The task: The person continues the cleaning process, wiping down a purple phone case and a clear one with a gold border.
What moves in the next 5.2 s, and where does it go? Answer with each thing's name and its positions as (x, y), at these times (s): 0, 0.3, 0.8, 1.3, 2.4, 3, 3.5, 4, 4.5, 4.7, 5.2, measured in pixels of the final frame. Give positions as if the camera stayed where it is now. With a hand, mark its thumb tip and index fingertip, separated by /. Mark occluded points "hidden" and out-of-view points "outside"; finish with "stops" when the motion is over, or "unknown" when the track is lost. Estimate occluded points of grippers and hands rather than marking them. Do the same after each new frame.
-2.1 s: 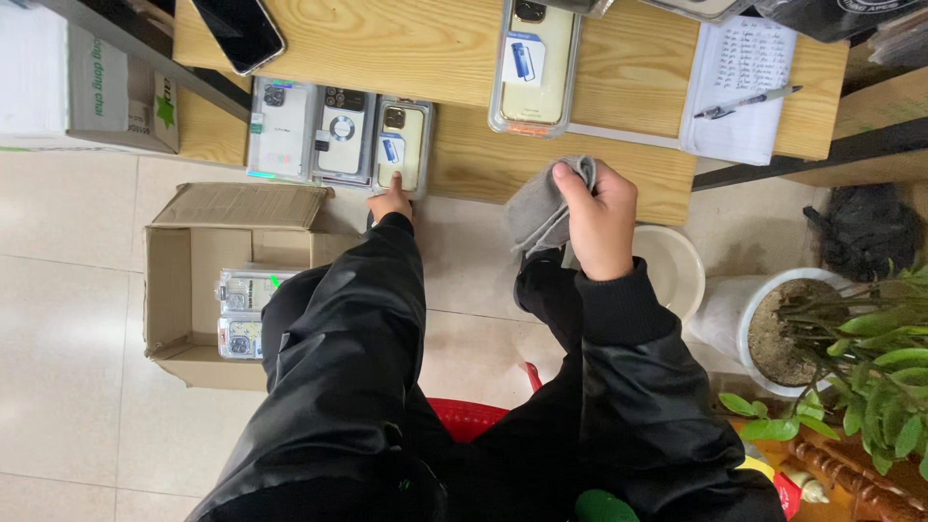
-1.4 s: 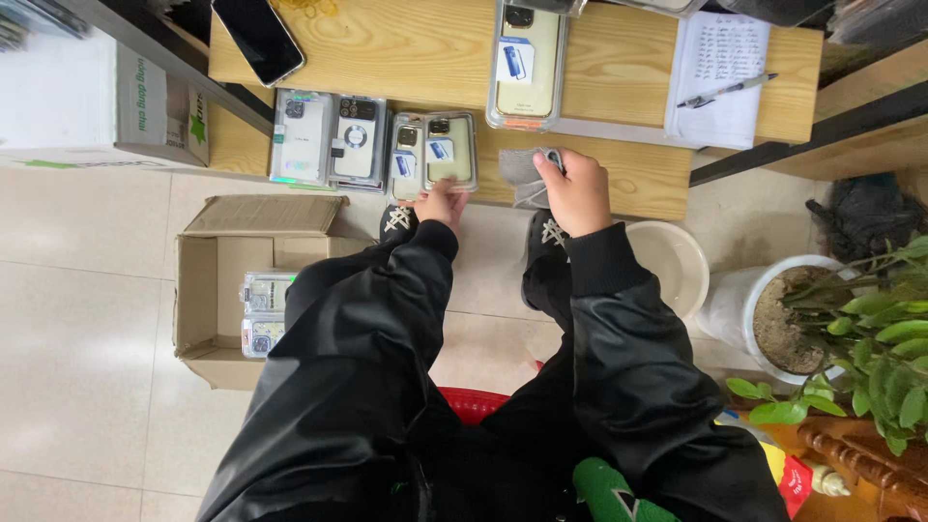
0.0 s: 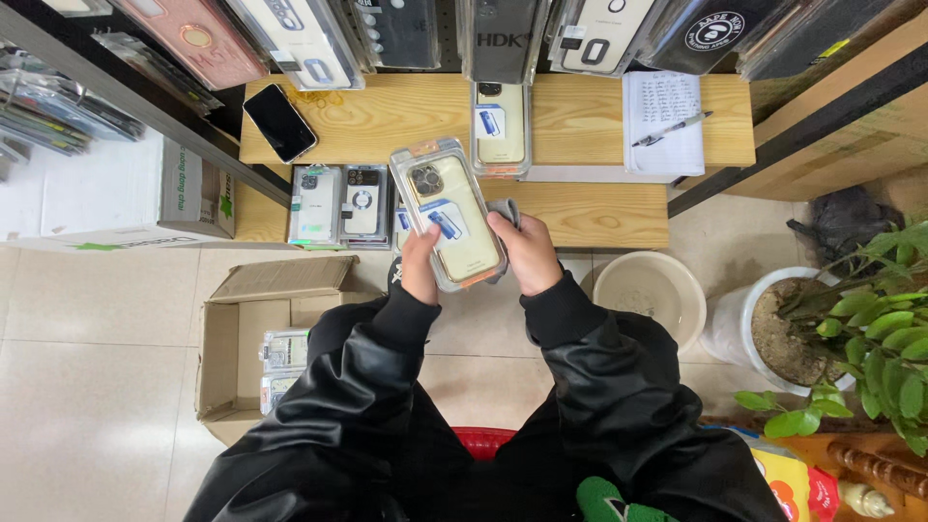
packaged clear phone case with gold border: (448, 215) (441, 200) (433, 218) (427, 207) (454, 199) (436, 215) (457, 256) (413, 205) (422, 206) (465, 228) (453, 234)
grey cleaning cloth: (502, 225) (510, 229) (520, 227) (515, 204) (464, 244) (526, 220) (481, 219) (441, 268) (478, 265) (527, 214) (473, 231)
left hand: (437, 225)/(437, 209) (403, 181)/(474, 163) (392, 214)/(475, 189) (393, 210)/(461, 168) (410, 191)/(477, 170) (401, 179)/(455, 171) (442, 202)/(487, 194) (359, 173)/(432, 157) (372, 166)/(436, 163) (448, 192)/(480, 172) (431, 200)/(480, 184)
right hand: (488, 219)/(491, 232) (502, 208)/(501, 214) (557, 198)/(541, 192) (538, 195)/(529, 189) (435, 305)/(421, 254) (556, 224)/(550, 210) (456, 288)/(445, 231) (430, 325)/(404, 291) (502, 265)/(463, 240) (548, 230)/(523, 179) (452, 290)/(439, 236)

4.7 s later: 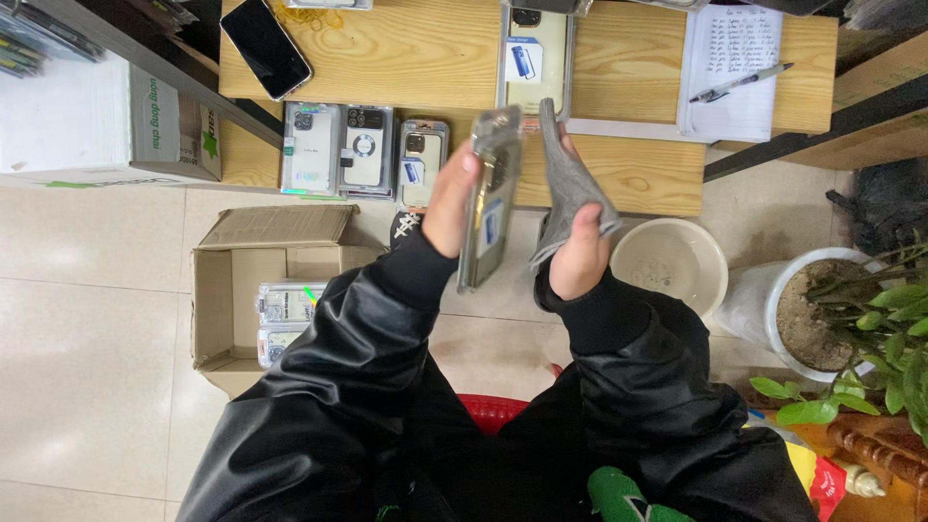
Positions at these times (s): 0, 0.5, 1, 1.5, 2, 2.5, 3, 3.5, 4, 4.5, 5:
packaged clear phone case with gold border: (490, 199) (475, 205) (403, 159) (491, 207) (438, 167) (419, 171) (493, 212) (431, 177) (404, 173) (419, 177) (423, 183)
grey cleaning cloth: (570, 188) (501, 205) (461, 256) (519, 197) (472, 251) (492, 255) (523, 206) (462, 256) (462, 243) (459, 254) (471, 249)
left hand: (474, 155)/(511, 128) (451, 163)/(512, 145) (335, 115)/(413, 116) (498, 165)/(493, 126) (427, 130)/(428, 104) (396, 117)/(417, 123) (493, 177)/(483, 141) (411, 122)/(425, 142) (340, 113)/(417, 128) (370, 123)/(437, 134) (365, 125)/(445, 126)
right hand: (596, 213)/(567, 142) (473, 274)/(461, 209) (469, 279)/(439, 250) (528, 234)/(510, 167) (473, 279)/(448, 234) (537, 221)/(542, 221) (534, 216)/(516, 163) (456, 270)/(437, 235) (455, 294)/(434, 262) (451, 312)/(423, 273) (472, 302)/(442, 277)

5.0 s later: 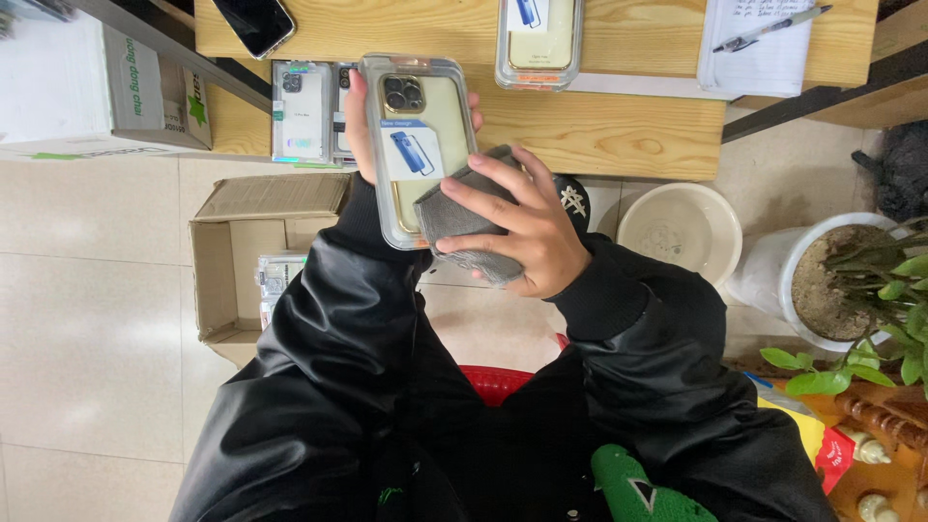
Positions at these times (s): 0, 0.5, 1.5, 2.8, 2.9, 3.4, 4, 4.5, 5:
packaged clear phone case with gold border: (419, 148) (390, 136) (479, 163) (499, 230) (513, 230) (442, 111) (385, 78) (375, 108) (404, 104)
grey cleaning cloth: (471, 220) (532, 190) (482, 224) (538, 134) (550, 132) (536, 178) (510, 185) (515, 185) (543, 174)
left hand: (353, 82)/(442, 83) (308, 82)/(412, 73) (426, 118)/(513, 113) (477, 147)/(512, 134) (504, 159)/(528, 164) (385, 73)/(440, 49) (324, 98)/(394, 21) (372, 169)/(370, 66) (367, 142)/(412, 53)
right hand: (472, 278)/(440, 251) (579, 157)/(525, 156) (460, 259)/(432, 214) (495, 202)/(494, 131) (528, 170)/(529, 103) (549, 221)/(519, 146) (526, 210)/(506, 156) (554, 182)/(520, 155) (583, 165)/(539, 135)

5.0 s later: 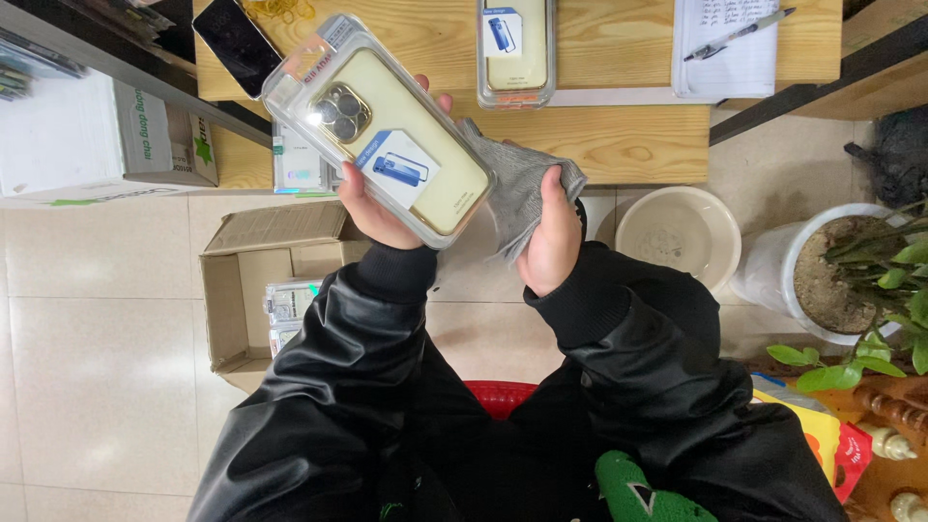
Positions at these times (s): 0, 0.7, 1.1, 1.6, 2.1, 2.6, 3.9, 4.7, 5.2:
packaged clear phone case with gold border: (383, 133) (452, 146) (496, 169) (424, 132) (363, 112) (355, 120) (465, 164) (502, 184) (510, 189)
grey cleaning cloth: (522, 188) (536, 164) (574, 152) (533, 169) (507, 198) (492, 205) (560, 179) (561, 187) (567, 188)
left hand: (350, 171)/(388, 86) (427, 158)/(470, 130) (475, 173)/(529, 162) (353, 123)/(410, 92) (283, 128)/(345, 58) (292, 158)/(343, 72) (437, 182)/(478, 153) (520, 213)/(532, 157) (525, 234)/(531, 164)
right hand: (558, 178)/(516, 152) (559, 162)/(531, 114) (605, 144)/(571, 91) (575, 188)/(574, 153) (547, 196)/(509, 167) (532, 194)/(508, 178) (588, 167)/(560, 113) (573, 198)/(533, 156) (571, 189)/(543, 164)

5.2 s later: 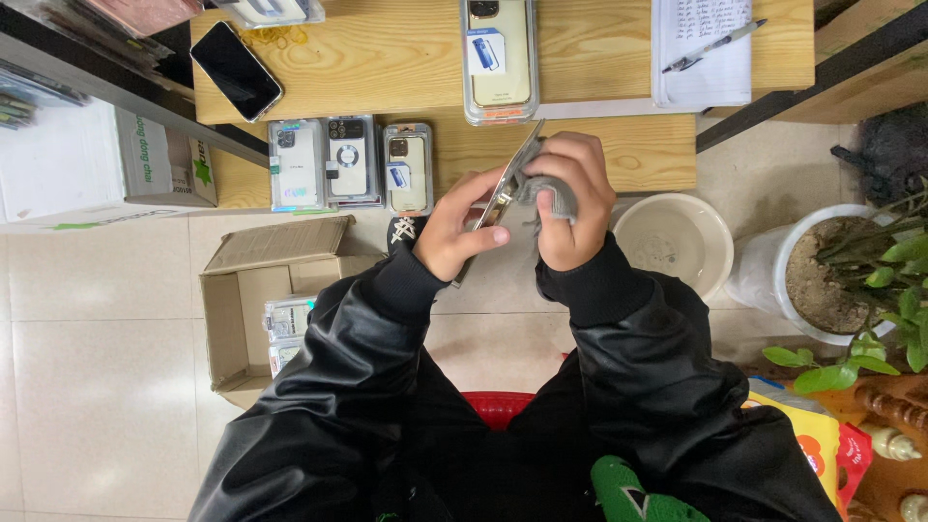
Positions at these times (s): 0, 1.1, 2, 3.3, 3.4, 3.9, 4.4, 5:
packaged clear phone case with gold border: (496, 200) (501, 202) (503, 202) (504, 201) (503, 203) (482, 197) (441, 170) (411, 164)
grey cleaning cloth: (545, 197) (564, 172) (558, 174) (554, 180) (551, 183) (519, 180) (463, 229) (521, 182)
left hand: (512, 243)/(516, 176) (514, 246)/(518, 176) (512, 245)/(515, 177) (512, 238)/(520, 220) (515, 238)/(521, 217) (498, 208)/(490, 159) (427, 167)/(458, 146) (377, 138)/(428, 132)
right hand: (547, 199)/(523, 175) (586, 155)/(549, 159) (576, 149)/(546, 160) (579, 175)/(537, 176) (573, 186)/(530, 179) (498, 203)/(494, 179) (447, 252)/(437, 238) (571, 169)/(548, 181)

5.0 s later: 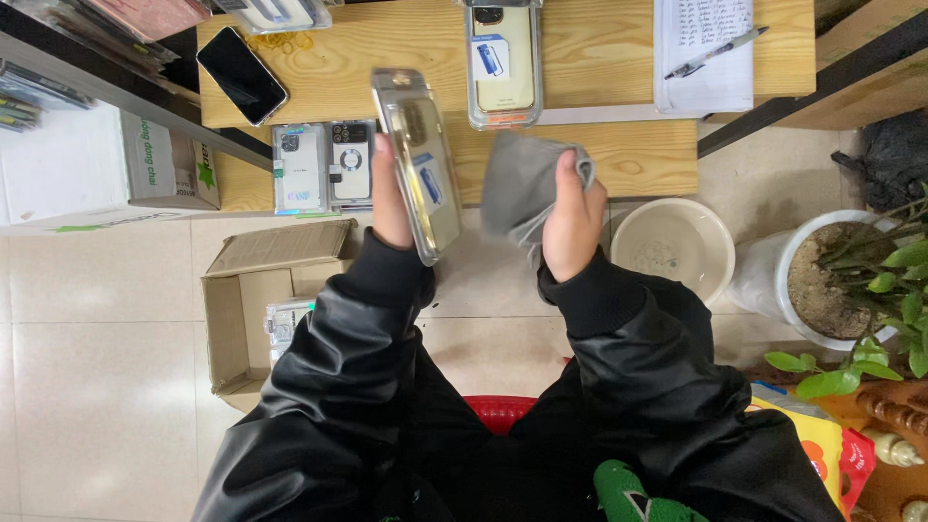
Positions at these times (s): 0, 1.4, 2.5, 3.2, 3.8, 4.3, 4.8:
packaged clear phone case with gold border: (418, 167) (387, 158) (395, 160) (451, 197) (452, 242) (429, 217) (445, 238)
grey cleaning cloth: (526, 186) (505, 203) (446, 247) (562, 179) (543, 205) (540, 192) (504, 151)
left hand: (384, 140)/(435, 136) (320, 139)/(405, 112) (338, 148)/(424, 116) (409, 156)/(490, 170) (456, 186)/(514, 224) (414, 157)/(487, 196) (443, 171)/(511, 213)
right hand: (576, 174)/(554, 185) (546, 172)/(542, 168) (418, 321)/(391, 270) (584, 217)/(544, 154) (544, 225)/(504, 152) (567, 179)/(525, 146) (523, 193)/(498, 147)

